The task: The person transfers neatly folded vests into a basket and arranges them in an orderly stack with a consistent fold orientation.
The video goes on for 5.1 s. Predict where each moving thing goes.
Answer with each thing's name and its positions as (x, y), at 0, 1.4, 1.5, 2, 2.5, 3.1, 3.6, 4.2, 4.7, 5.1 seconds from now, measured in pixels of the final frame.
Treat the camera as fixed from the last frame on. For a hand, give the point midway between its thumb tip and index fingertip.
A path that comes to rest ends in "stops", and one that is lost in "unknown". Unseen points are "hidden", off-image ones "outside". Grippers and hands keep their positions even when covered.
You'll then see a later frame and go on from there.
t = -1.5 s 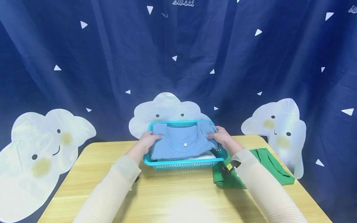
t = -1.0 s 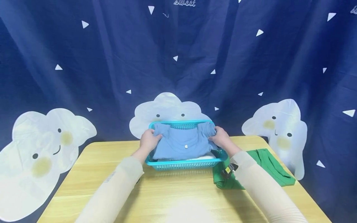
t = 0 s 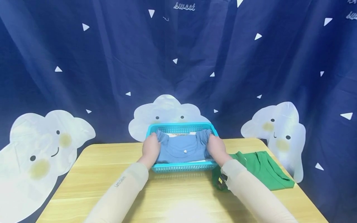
left hand: (157, 139) (167, 145) (168, 146) unknown
right hand: (209, 141) (196, 144) (197, 144) (197, 145) (197, 146) (197, 147) (197, 147) (199, 149) (200, 143) (204, 142)

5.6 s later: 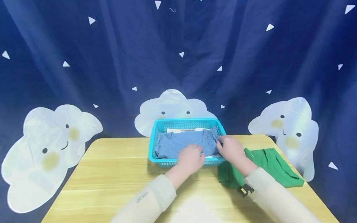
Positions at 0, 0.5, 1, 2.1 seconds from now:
left hand: (202, 155) (213, 161) (224, 165) (231, 177)
right hand: (218, 144) (230, 148) (242, 151) (260, 157)

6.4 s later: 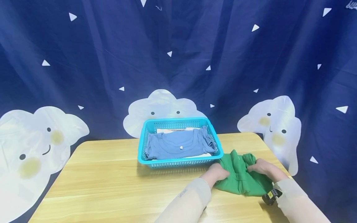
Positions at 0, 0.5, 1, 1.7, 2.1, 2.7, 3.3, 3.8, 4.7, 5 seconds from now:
folded green vest: (242, 175) (240, 175) (238, 175) (239, 176) (244, 173) (250, 169) (248, 163) (240, 156) (219, 147) (212, 144)
right hand: (251, 170) (250, 168) (244, 172) (245, 170) (249, 167) (254, 163) (252, 156) (246, 148) (230, 138) (222, 136)

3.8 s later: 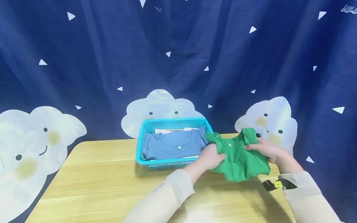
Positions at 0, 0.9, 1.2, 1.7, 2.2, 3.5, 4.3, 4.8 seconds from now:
folded green vest: (237, 156) (217, 147) (210, 144) (197, 142) (188, 140) (178, 141) stops
left hand: (222, 153) (200, 142) (193, 140) (179, 135) (166, 133) (150, 133) (149, 135) (147, 134)
right hand: (244, 148) (228, 138) (220, 136) (210, 133) (202, 133) (200, 131) (201, 130) (205, 129)

